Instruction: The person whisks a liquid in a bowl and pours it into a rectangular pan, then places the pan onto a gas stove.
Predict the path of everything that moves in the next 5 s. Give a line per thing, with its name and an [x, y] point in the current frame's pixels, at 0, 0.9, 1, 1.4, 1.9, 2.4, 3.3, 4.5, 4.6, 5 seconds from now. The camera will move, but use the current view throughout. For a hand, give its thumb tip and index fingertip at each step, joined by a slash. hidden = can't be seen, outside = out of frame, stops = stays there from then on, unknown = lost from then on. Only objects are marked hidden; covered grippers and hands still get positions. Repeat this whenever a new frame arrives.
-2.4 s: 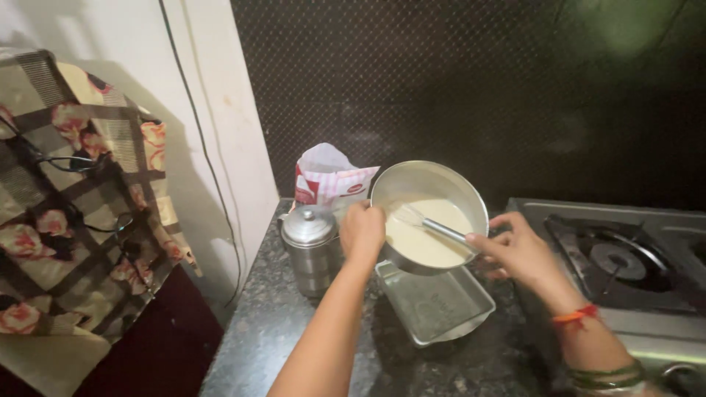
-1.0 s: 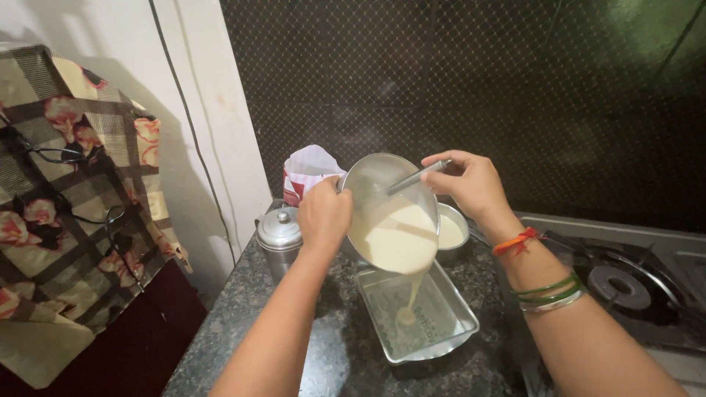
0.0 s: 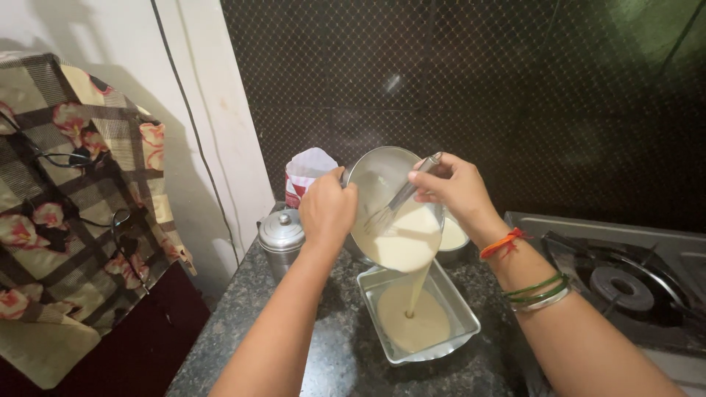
steel mixing bowl: [394, 208] [397, 206] [399, 207] [402, 207] [406, 209] [412, 208] [422, 201] [435, 205] [438, 204] [433, 201]
metal whisk: [404, 195] [412, 196] [413, 196] [419, 195] [427, 183] [439, 176] [445, 176] [434, 222] [432, 225] [462, 190]
left hand: [348, 184]/[340, 169] [351, 181]/[343, 162] [351, 180]/[343, 162] [356, 180]/[347, 160] [362, 182]/[355, 156] [366, 182]/[361, 152] [363, 187]/[370, 143] [373, 195]/[385, 147] [376, 196]/[389, 146] [373, 193]/[384, 143]
right hand: [414, 175]/[415, 172] [432, 172]/[428, 179] [434, 171]/[429, 179] [439, 170]/[433, 179] [447, 165]/[439, 171] [464, 162]/[450, 164] [465, 170]/[452, 166] [463, 237]/[448, 213] [456, 242]/[439, 217] [478, 215]/[468, 183]

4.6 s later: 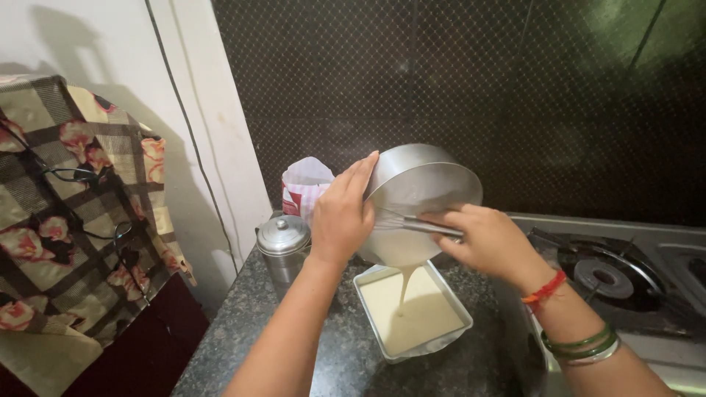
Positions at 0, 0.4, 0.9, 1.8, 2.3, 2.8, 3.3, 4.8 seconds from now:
metal whisk: [417, 224] [443, 190] [440, 223] [421, 215] [438, 203] [448, 213] [439, 240] [418, 265]
left hand: [363, 199]/[372, 152] [360, 196]/[368, 149] [355, 194]/[357, 149] [365, 202]/[367, 161] [372, 197]/[377, 156] stops
right hand: [440, 240]/[424, 216] [459, 213]/[448, 183] [459, 253]/[457, 242] [432, 234]/[436, 215] [471, 234]/[448, 208] [483, 241]/[460, 222] [490, 274]/[444, 239] [442, 311]/[417, 271]

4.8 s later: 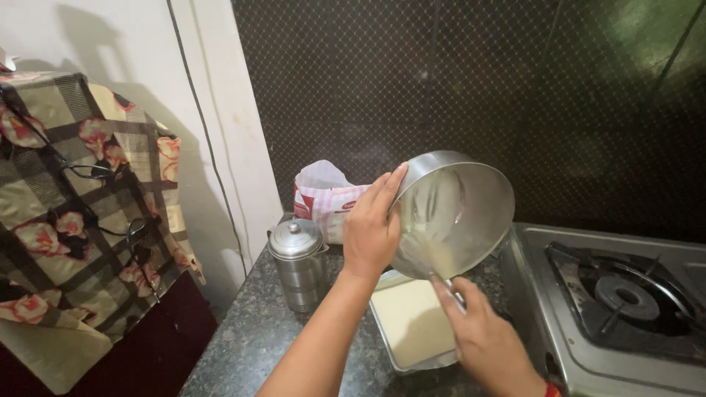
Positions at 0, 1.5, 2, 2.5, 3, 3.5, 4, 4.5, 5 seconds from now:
steel mixing bowl: [450, 215] [458, 206] [454, 193] [454, 198] [451, 201] [451, 214] [443, 216] [447, 224] [446, 225]
metal whisk: [437, 273] [487, 209] [486, 209] [445, 237] [457, 249] [460, 222] [445, 262] [453, 255] [471, 238]
left hand: [392, 204]/[402, 165] [391, 200]/[410, 159] [385, 190]/[404, 148] [387, 194]/[404, 153] [386, 199]/[400, 158] [393, 207]/[403, 167] [389, 203]/[398, 165] [395, 208]/[407, 172] [391, 208]/[404, 173]
right hand: [461, 321]/[437, 279] [515, 240]/[498, 226] [521, 236]/[486, 208] [480, 275]/[455, 243] [492, 291]/[481, 278] [483, 255]/[471, 221] [491, 293]/[441, 260] [502, 280]/[453, 252] [520, 257]/[473, 238]

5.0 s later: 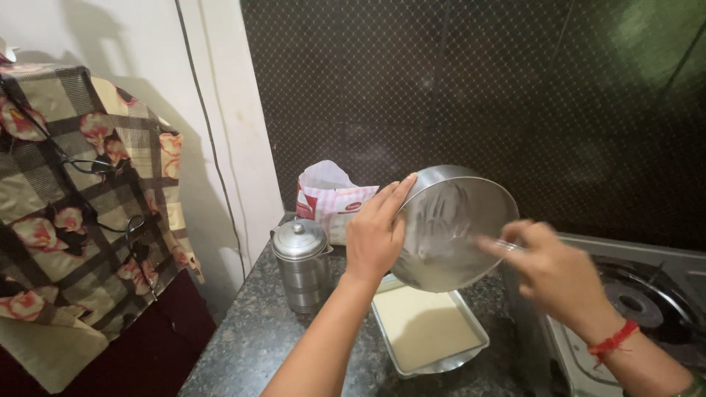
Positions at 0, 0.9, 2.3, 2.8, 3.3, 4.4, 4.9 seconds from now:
steel mixing bowl: [453, 228] [455, 211] [477, 212] [472, 208] [467, 202] [457, 186] [466, 190]
metal whisk: [477, 241] [434, 271] [469, 256] [476, 257] [485, 223] [503, 215] [480, 250]
left hand: [397, 210]/[412, 175] [397, 198]/[402, 165] [414, 187]/[432, 153] [399, 204]/[399, 148] [399, 216]/[387, 166] [419, 200]/[388, 167] [426, 205]/[393, 171]
right hand: [526, 262]/[479, 242] [457, 318]/[443, 271] [489, 274]/[481, 256] [494, 272]/[488, 252] [511, 250]/[505, 227] [540, 250]/[535, 233] [507, 270]/[504, 253]

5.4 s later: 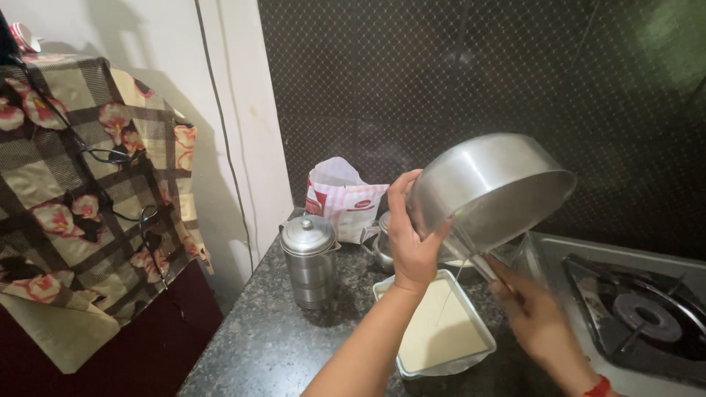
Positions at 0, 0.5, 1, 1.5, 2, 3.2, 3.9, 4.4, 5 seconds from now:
steel mixing bowl: [490, 195] [470, 201] [466, 213] [466, 216] [471, 221] [465, 223] [474, 223] [488, 218] [478, 208]
metal whisk: [478, 260] [452, 277] [509, 202] [488, 219] [512, 214] [497, 266] [477, 268] [489, 281] [457, 269]
left hand: [455, 215]/[417, 172] [441, 207]/[407, 178] [440, 208]/[409, 180] [435, 214]/[410, 184] [433, 217]/[413, 185] [416, 217]/[405, 185] [435, 225]/[414, 186] [455, 246]/[425, 187] [446, 226]/[409, 180]
right hand: [495, 285]/[491, 258] [463, 309]/[461, 274] [523, 238]/[516, 200] [497, 243]/[498, 208] [534, 250]/[517, 216] [542, 299]/[503, 269] [528, 317]/[488, 274] [501, 310]/[495, 274] [468, 317]/[465, 278]

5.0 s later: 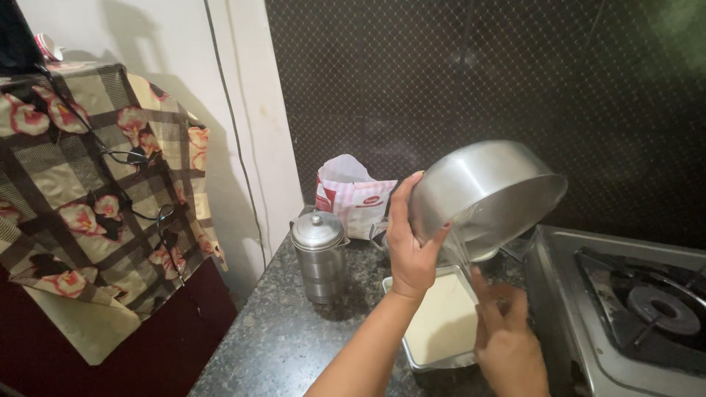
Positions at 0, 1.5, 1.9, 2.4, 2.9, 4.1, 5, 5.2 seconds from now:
steel mixing bowl: [485, 202] [464, 200] [438, 202] [428, 196] [441, 201] [453, 259] [429, 259] [424, 256]
metal whisk: [466, 265] [501, 282] [490, 295] [499, 303] [564, 233] [491, 265] [462, 260] [457, 255]
left hand: [453, 220]/[415, 175] [434, 216]/[402, 172] [403, 201]/[380, 181] [382, 190]/[372, 194] [409, 194]/[384, 206] [411, 248]/[419, 257] [388, 251]/[397, 259] [384, 249]/[390, 258]
right hand: [477, 313]/[473, 273] [518, 305]/[505, 275] [512, 317]/[499, 287] [526, 323]/[515, 305] [630, 258]/[619, 248] [588, 266]/[564, 266] [479, 342]/[475, 346] [480, 338]/[471, 336]

